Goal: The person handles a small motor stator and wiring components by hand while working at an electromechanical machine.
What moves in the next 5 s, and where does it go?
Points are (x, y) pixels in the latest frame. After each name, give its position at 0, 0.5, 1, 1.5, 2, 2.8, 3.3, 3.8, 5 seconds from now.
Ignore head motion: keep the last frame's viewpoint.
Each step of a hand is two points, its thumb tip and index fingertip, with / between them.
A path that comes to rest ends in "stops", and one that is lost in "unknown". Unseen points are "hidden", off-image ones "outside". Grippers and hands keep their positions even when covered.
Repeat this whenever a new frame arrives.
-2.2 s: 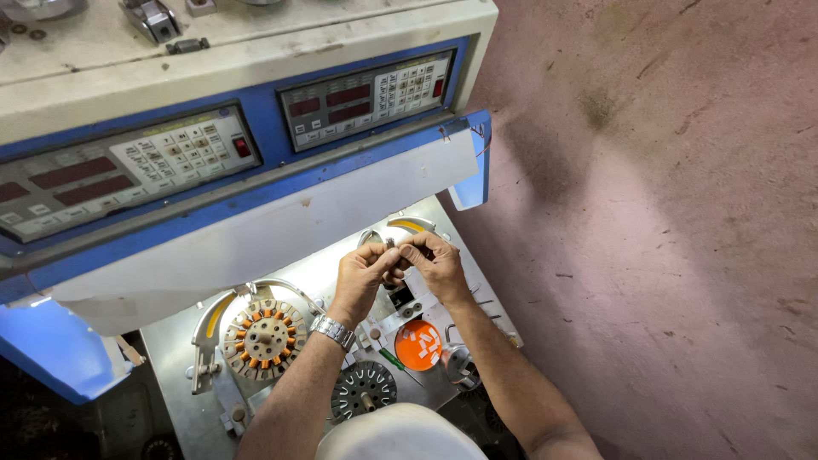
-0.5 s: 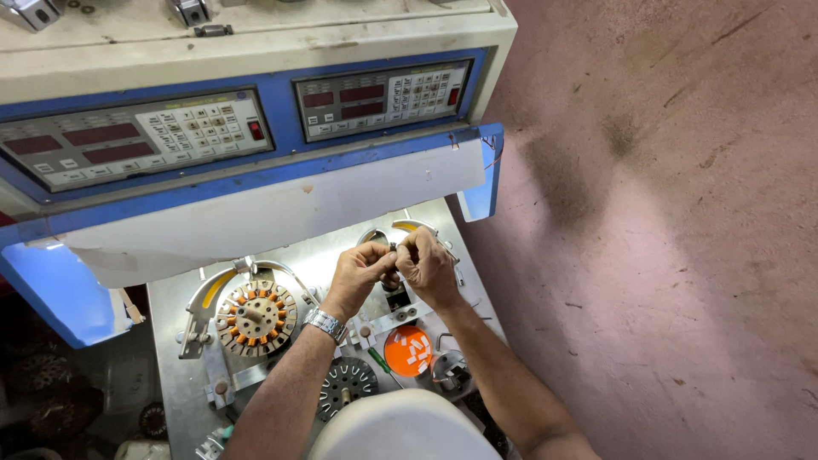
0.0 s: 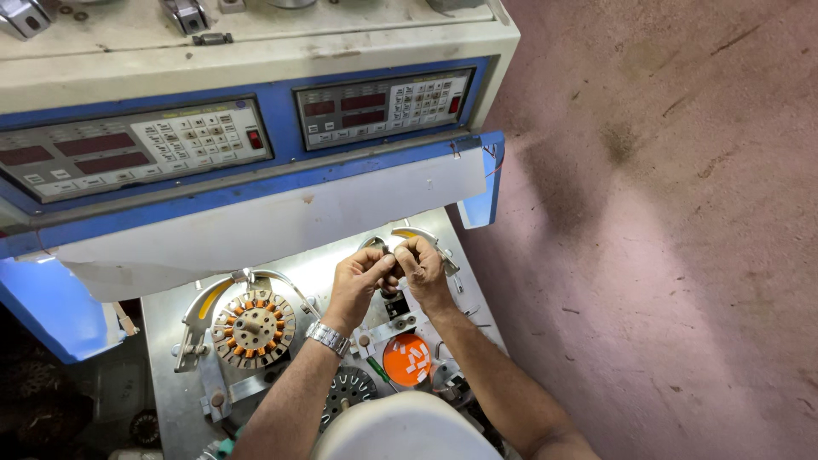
right hand: (401, 249)/(398, 256) (388, 253)/(387, 234) (392, 255)/(393, 245) (389, 256)/(387, 237) (390, 256)/(389, 249) (387, 258)/(387, 243) (387, 259)/(387, 239) (386, 259)/(388, 242) (393, 250)/(390, 253)

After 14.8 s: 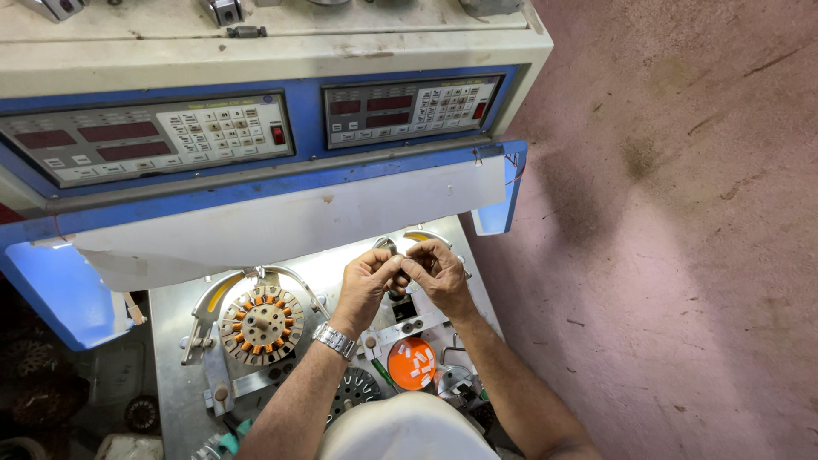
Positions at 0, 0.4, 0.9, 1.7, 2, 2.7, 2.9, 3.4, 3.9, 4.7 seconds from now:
right hand: (406, 264)/(410, 252) (413, 258)/(408, 259) (410, 262)/(406, 247) (409, 263)/(405, 250) (411, 261)/(411, 255) (415, 258)/(411, 259) stops

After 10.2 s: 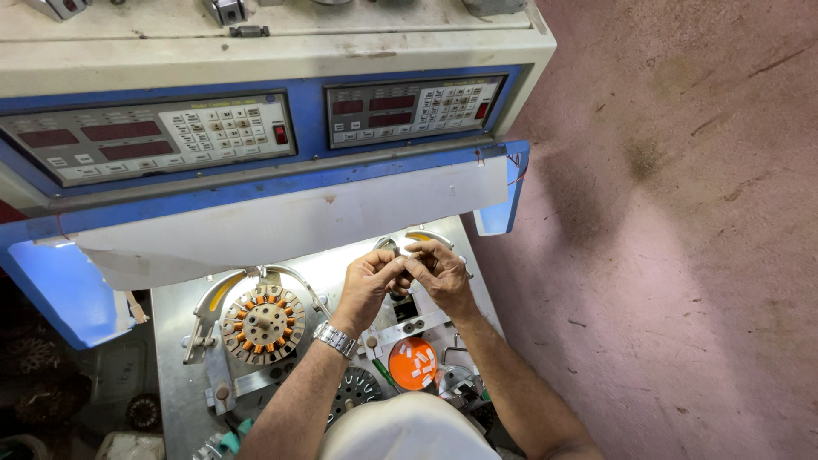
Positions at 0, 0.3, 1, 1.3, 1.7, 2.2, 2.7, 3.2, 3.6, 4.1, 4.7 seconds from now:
right hand: (408, 264)/(408, 251) (413, 260)/(411, 255) (414, 257)/(412, 260) (415, 254)/(414, 260) (418, 257)/(412, 255) (414, 253)/(415, 259) (419, 258)/(417, 248) (416, 258)/(413, 257) (412, 261)/(412, 261) (414, 261)/(413, 260) (417, 293)/(417, 257)

